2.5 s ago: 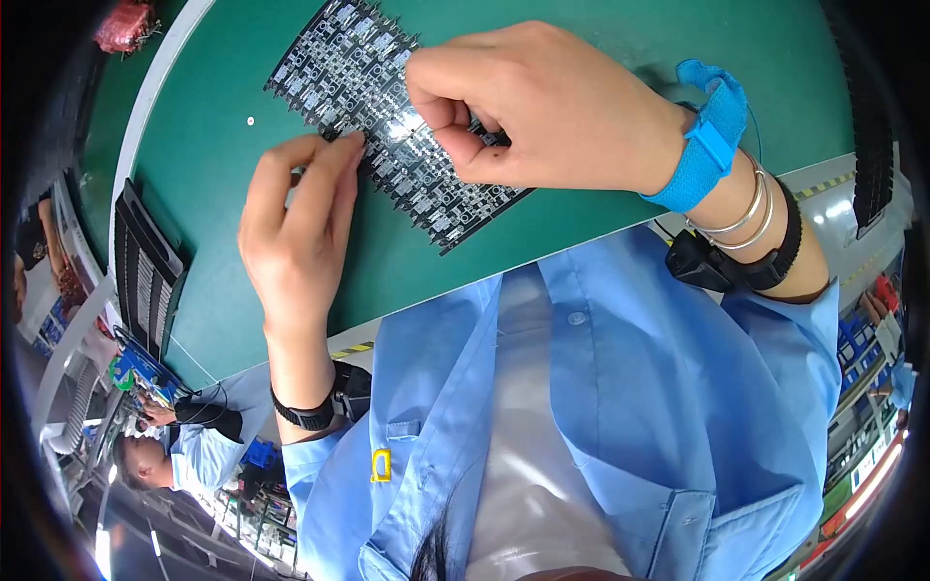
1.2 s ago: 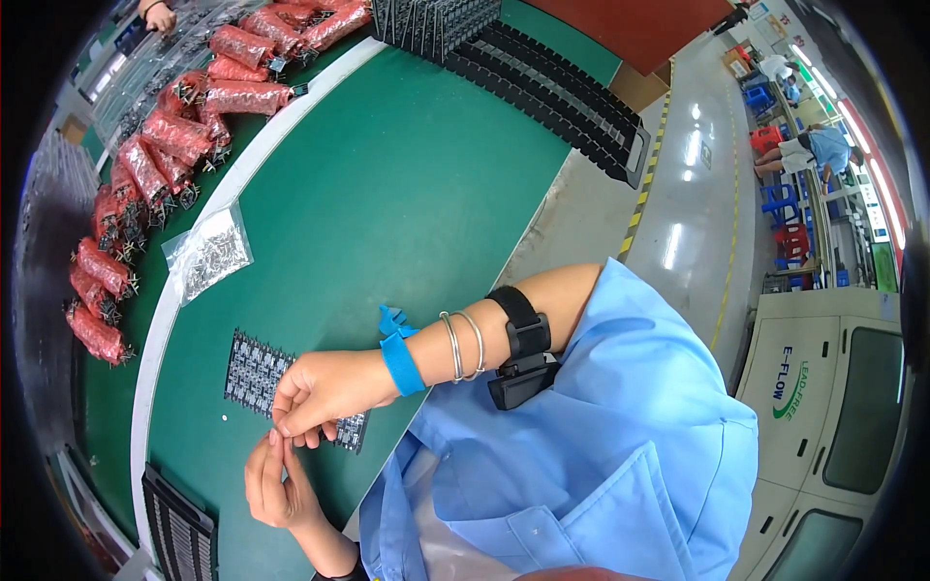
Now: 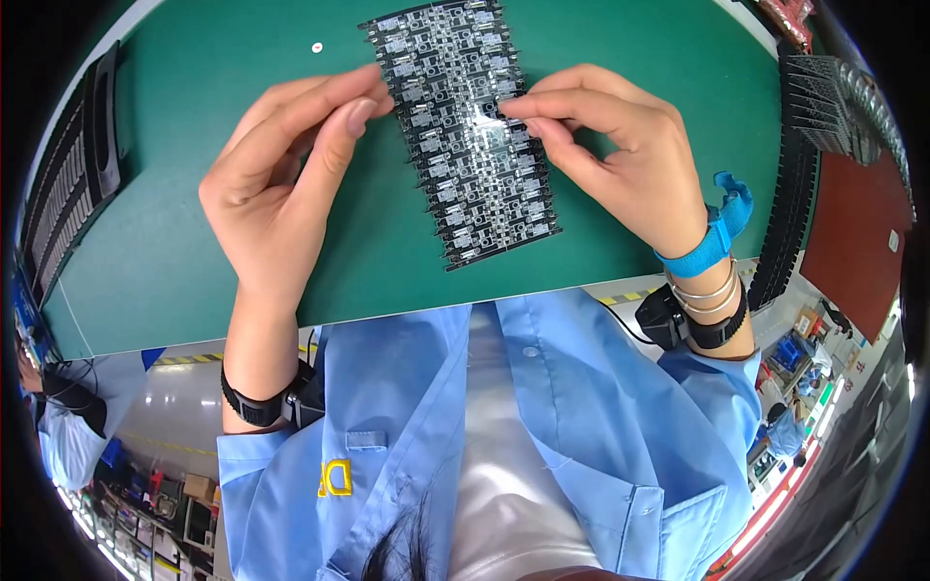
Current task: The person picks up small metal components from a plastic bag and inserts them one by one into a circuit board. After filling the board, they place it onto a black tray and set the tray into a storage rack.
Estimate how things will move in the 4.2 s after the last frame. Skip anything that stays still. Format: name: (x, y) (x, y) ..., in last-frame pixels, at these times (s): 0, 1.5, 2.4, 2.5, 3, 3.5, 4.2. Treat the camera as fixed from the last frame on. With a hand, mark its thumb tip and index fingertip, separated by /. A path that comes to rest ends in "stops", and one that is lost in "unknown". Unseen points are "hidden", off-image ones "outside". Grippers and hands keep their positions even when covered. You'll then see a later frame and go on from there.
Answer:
small metal pin: hidden (425, 129) (424, 129) (423, 129) (413, 127) (423, 132) (424, 163)
left hand: (357, 110)/(370, 75) (392, 137)/(404, 121) (391, 137)/(400, 120) (390, 137)/(396, 119) (391, 136)/(395, 112) (403, 136)/(409, 116) (407, 171)/(406, 161)
right hand: (538, 130)/(513, 107) (516, 119)/(506, 99) (523, 108)/(499, 86) (522, 103)/(499, 81) (524, 135)/(513, 110) (546, 118)/(532, 107) outside

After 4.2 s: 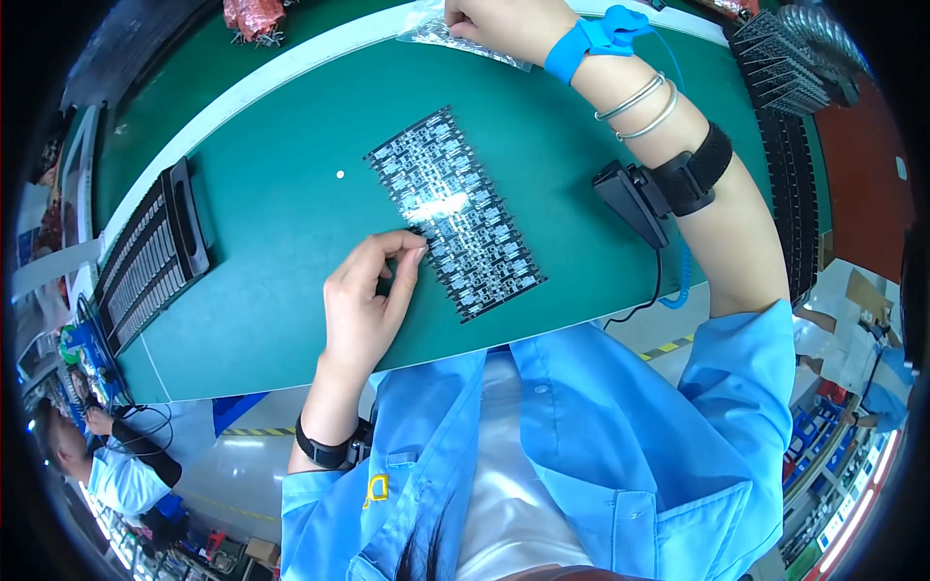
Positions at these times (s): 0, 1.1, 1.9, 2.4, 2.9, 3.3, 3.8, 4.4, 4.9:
small metal pin: hidden hidden hidden hidden hidden (490, 234) (489, 236) (483, 233) (480, 250)
left hand: (416, 254)/(413, 248) (420, 239)/(418, 230) (418, 235)/(415, 228) (417, 233)/(413, 229) (419, 235)/(417, 229) (418, 237)/(416, 228) (417, 238)/(417, 230) (409, 253)/(414, 233) (405, 280)/(419, 242)
right hand: (458, 24)/(469, 20) (429, 23)/(435, 13) (439, 6)/outside (480, 9)/(500, 14) unknown

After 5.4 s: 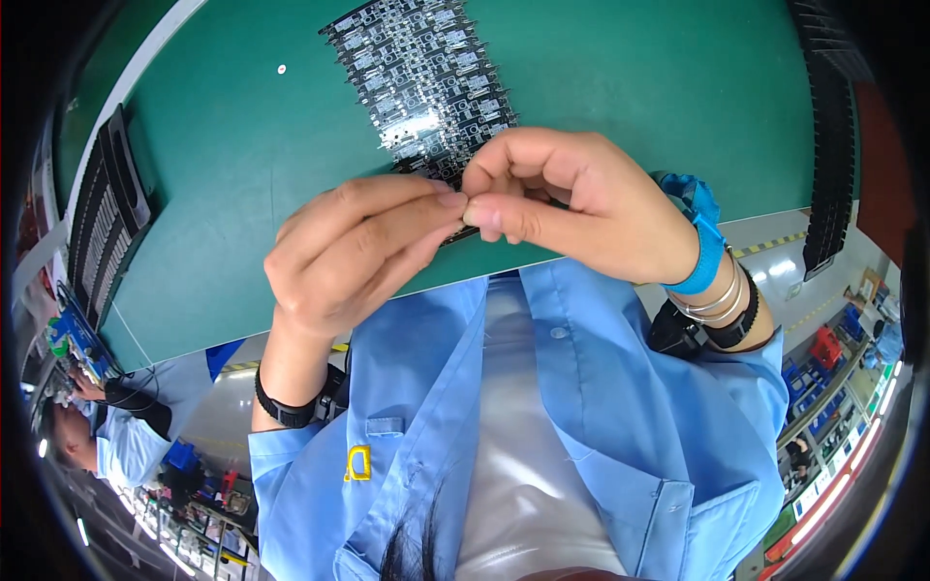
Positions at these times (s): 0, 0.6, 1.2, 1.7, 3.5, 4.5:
small metal pin: (468, 203) (341, 123) (465, 122) (490, 105) (337, 113) (405, 169)
small metal pin: hidden hidden hidden (511, 114) hidden (324, 124)
left hand: (443, 218)/(449, 194) (330, 137)/(317, 130) (441, 140)/(442, 114) (469, 130)/(466, 100) (305, 141)/(296, 120) (384, 180)/(378, 167)
right hand: (477, 223)/(471, 213) (507, 119)/(498, 101) (483, 149)/(482, 124) (498, 138)/(506, 105) unknown

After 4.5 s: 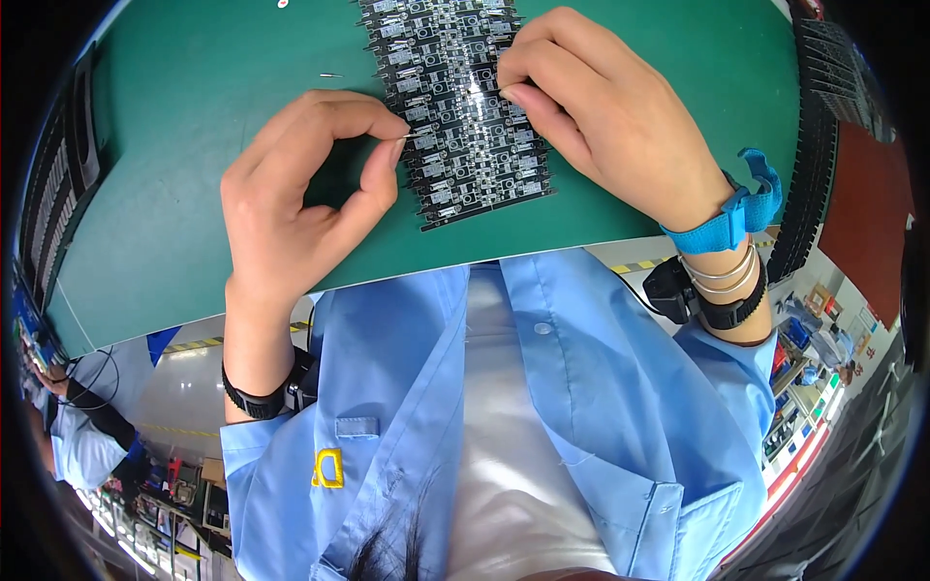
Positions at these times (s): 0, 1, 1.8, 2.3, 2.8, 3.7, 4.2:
small metal pin: (331, 76) (331, 76) (331, 76) (331, 76) (331, 76) (317, 68) (310, 64)
left hand: (383, 145)/(384, 129) (397, 126)/(411, 112) (411, 122)/(426, 108) (404, 124)/(420, 112) (342, 167)/(391, 120) (297, 85)/(301, 78) (289, 76)/(287, 62)
right hand: (506, 83)/(512, 68) outside outside unknown

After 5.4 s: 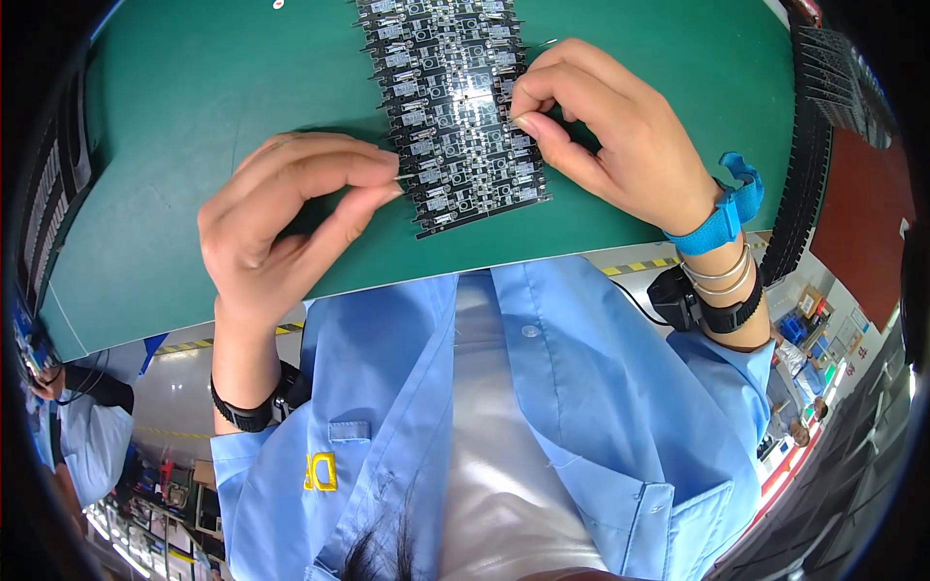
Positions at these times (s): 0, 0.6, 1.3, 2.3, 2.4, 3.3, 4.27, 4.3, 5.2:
black circuit board panel: (453, 99) (453, 99) (453, 99) (453, 99) (453, 99) (453, 99) (441, 96) (441, 95) (425, 86)
left hand: (378, 184)/(378, 163) (397, 185)/(401, 178) (400, 184)/(405, 178) (412, 164)/(424, 149) (403, 159)/(416, 145) (388, 150)/(404, 137) (382, 151)/(403, 135) (381, 150)/(402, 134) (374, 144)/(395, 127)

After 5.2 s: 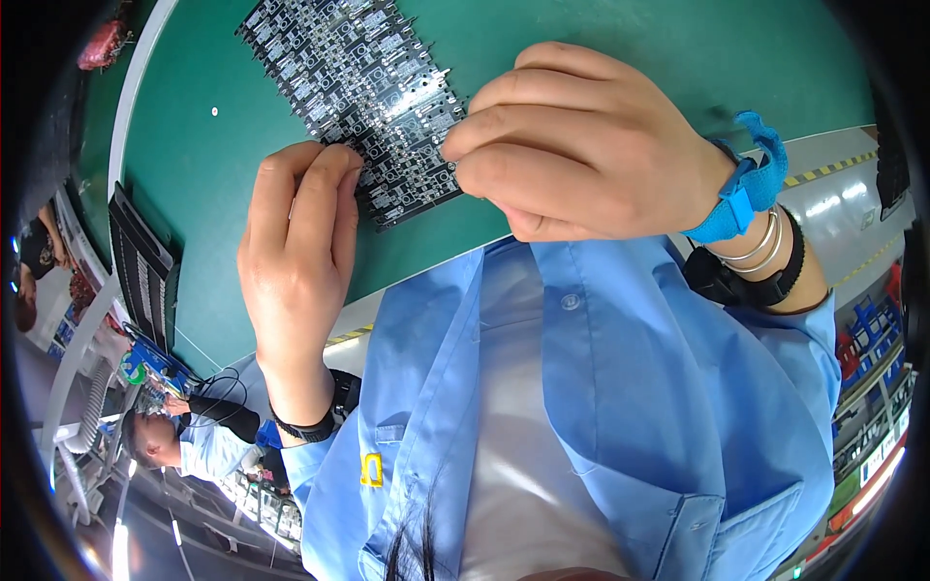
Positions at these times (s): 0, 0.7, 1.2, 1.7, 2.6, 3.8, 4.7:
black circuit board panel: (363, 99) (363, 100) (362, 99) (355, 108) (362, 104) (404, 68) (404, 68)
left hand: (346, 173)/(347, 153) (339, 174)/(345, 153) (343, 174)/(344, 154) (336, 182)/(341, 161) (352, 189)/(355, 165) outside unknown
right hand: (506, 185)/(487, 175) (508, 193)/(499, 181) (509, 196)/(502, 180) (513, 214)/(500, 190) (521, 204)/(524, 190) (551, 115)/(507, 97) (463, 133)/(433, 127)

